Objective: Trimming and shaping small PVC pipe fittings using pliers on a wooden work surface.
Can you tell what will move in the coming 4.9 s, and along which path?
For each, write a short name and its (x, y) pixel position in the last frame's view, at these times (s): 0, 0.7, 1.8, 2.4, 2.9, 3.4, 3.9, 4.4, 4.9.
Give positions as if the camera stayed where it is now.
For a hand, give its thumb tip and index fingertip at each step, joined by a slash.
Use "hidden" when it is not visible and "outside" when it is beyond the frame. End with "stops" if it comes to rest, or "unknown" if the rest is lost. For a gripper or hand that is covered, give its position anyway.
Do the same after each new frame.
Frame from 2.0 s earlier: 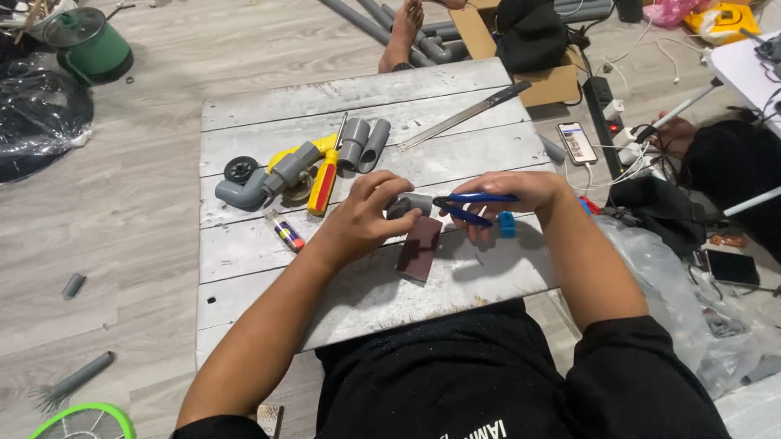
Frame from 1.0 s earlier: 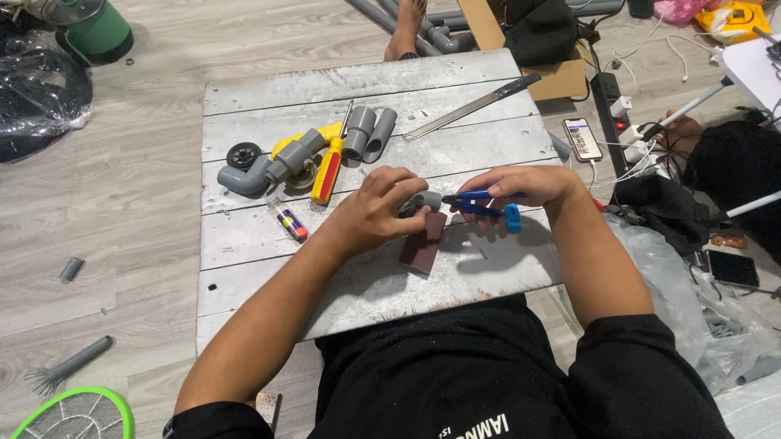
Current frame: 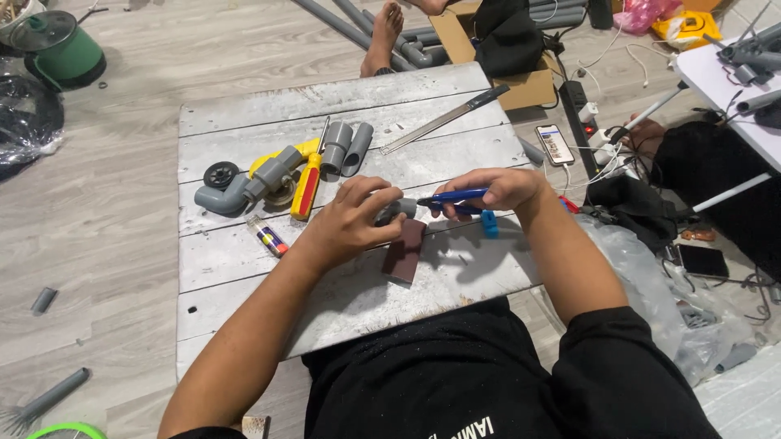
right hand: (494, 200)/(453, 209) (486, 155)/(455, 206) (467, 173)/(441, 172) (463, 185)/(440, 205) (463, 182)/(443, 208) (464, 178)/(447, 204) (462, 185)/(446, 208) (457, 190)/(443, 221) (476, 183)/(444, 209)

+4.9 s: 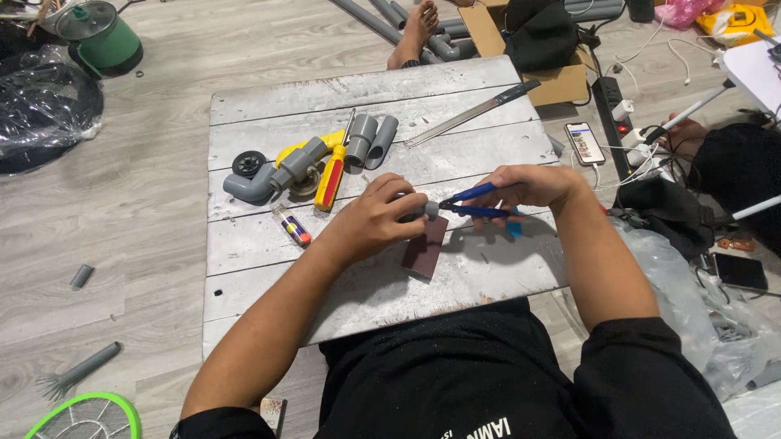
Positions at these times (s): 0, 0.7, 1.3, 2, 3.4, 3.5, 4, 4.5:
blue-handled cutting pliers: (472, 202) (467, 199) (467, 193) (471, 194) (441, 176) stops
short gray PVC pipe piece: (422, 210) (417, 204) (416, 201) (416, 196) (399, 179) stops
left hand: (419, 223)/(422, 221) (417, 217)/(418, 217) (415, 210)/(416, 214) (413, 203)/(417, 208) (393, 188)/(405, 180) (392, 187)/(403, 180) (392, 188)/(401, 180) (397, 191)/(403, 186)
right hand: (503, 181)/(468, 207) (487, 179)/(467, 202) (490, 179)/(462, 189) (506, 169)/(478, 189) (452, 199)/(439, 153) (453, 198)/(438, 152) (448, 194)/(437, 150) (430, 189)/(438, 157)

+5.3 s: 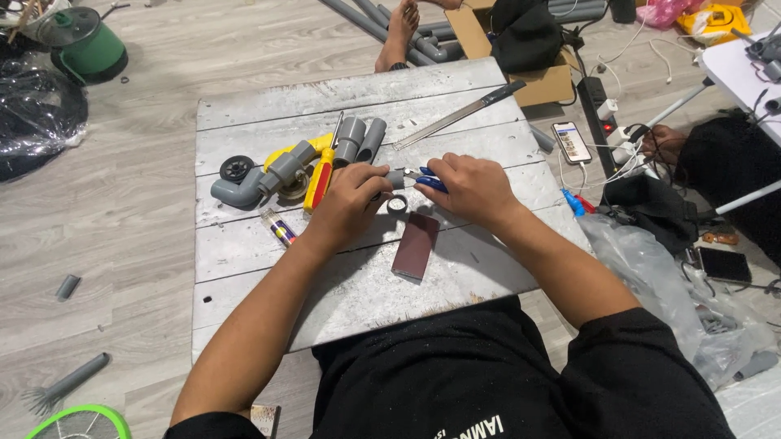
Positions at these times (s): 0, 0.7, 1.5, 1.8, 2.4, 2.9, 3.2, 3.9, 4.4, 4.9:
blue-handled cutting pliers: (427, 178) (428, 177) (428, 177) (428, 177) (429, 180) (431, 177) (431, 178) (431, 176) (432, 179) (441, 162)
short gray PVC pipe piece: (389, 179) (390, 183) (389, 187) (389, 187) (389, 186) (390, 181) (391, 182) (390, 187) (391, 184) (377, 169)
left hand: (388, 192)/(391, 188) (387, 193)/(390, 189) (389, 195)/(391, 191) (389, 195)/(390, 191) (388, 195)/(390, 191) (390, 194)/(394, 188) (389, 195)/(394, 190) (386, 197)/(392, 191) (387, 195)/(392, 187) (380, 177)/(376, 187)
right hand: (420, 186)/(434, 166) (420, 187)/(423, 158) (419, 190)/(429, 157) (420, 189)/(430, 159) (419, 188)/(433, 164) (421, 183)/(439, 162) (422, 184)/(438, 163) (423, 187)/(432, 159) (424, 186)/(439, 165) (446, 166)/(439, 163)

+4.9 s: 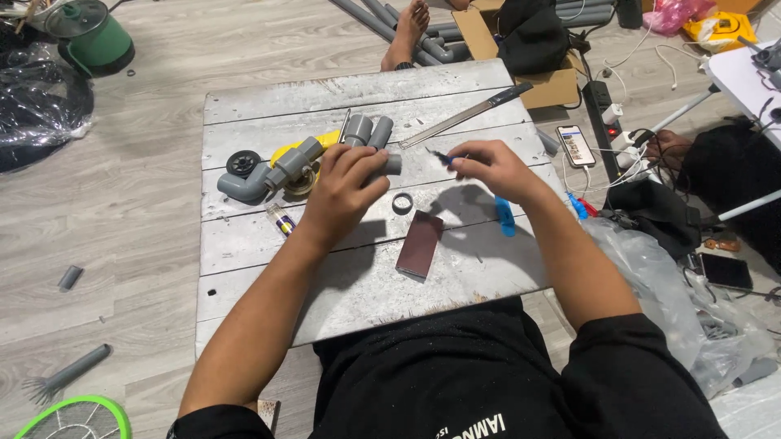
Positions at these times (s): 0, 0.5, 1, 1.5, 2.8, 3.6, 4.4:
blue-handled cutting pliers: (448, 160) (448, 192) (451, 194) (451, 190) (442, 174) (450, 169) (450, 170)
short gray PVC pipe piece: (384, 165) (404, 182) (404, 184) (401, 183) (383, 168) (392, 175) (392, 176)
left hand: (388, 173)/(383, 183) (404, 194)/(401, 202) (403, 196)/(402, 200) (396, 196)/(405, 194) (382, 180)/(387, 181) (391, 186)/(396, 185) (390, 189)/(395, 187)
right hand: (453, 164)/(445, 161) (456, 183)/(434, 196) (474, 190)/(439, 198) (486, 191)/(449, 184) (476, 174)/(455, 161) (504, 126)/(461, 177) (502, 135)/(470, 178)

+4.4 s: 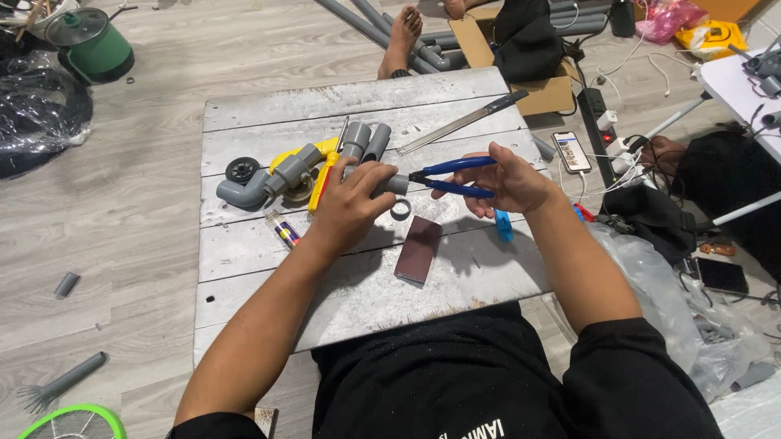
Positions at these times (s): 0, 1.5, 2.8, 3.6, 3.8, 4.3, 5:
right hand: (499, 143)/(468, 185) (490, 147)/(462, 173) (503, 130)/(469, 179) (491, 152)/(468, 182) (487, 155)/(468, 177) (488, 148)/(469, 172) (492, 132)/(467, 187)

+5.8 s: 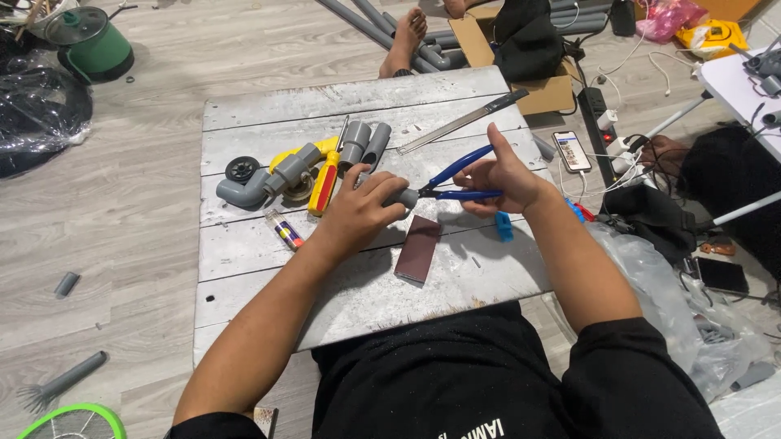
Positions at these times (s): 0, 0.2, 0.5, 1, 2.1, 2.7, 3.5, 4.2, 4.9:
blue-handled cutting pliers: (455, 182) (455, 182) (451, 182) (447, 177) (438, 171) (439, 164) (438, 172) (441, 182) (440, 174)
short gray PVC pipe piece: (400, 195) (401, 196) (399, 194) (392, 192) (390, 184) (386, 180) (391, 193) (392, 198) (390, 186)
left hand: (398, 210)/(400, 208) (396, 212)/(401, 210) (395, 211)/(401, 207) (393, 208)/(394, 206) (390, 197)/(395, 196) (384, 192)/(387, 192) (387, 203)/(392, 207) (385, 209)/(388, 215) (386, 205)/(386, 211)
right hand: (501, 120)/(461, 184) (499, 119)/(457, 184) (491, 125)/(462, 181) (479, 138)/(468, 166) (452, 189)/(463, 178) (433, 187)/(455, 125) (447, 186)/(457, 125) (444, 190)/(460, 156) (441, 186)/(458, 147)

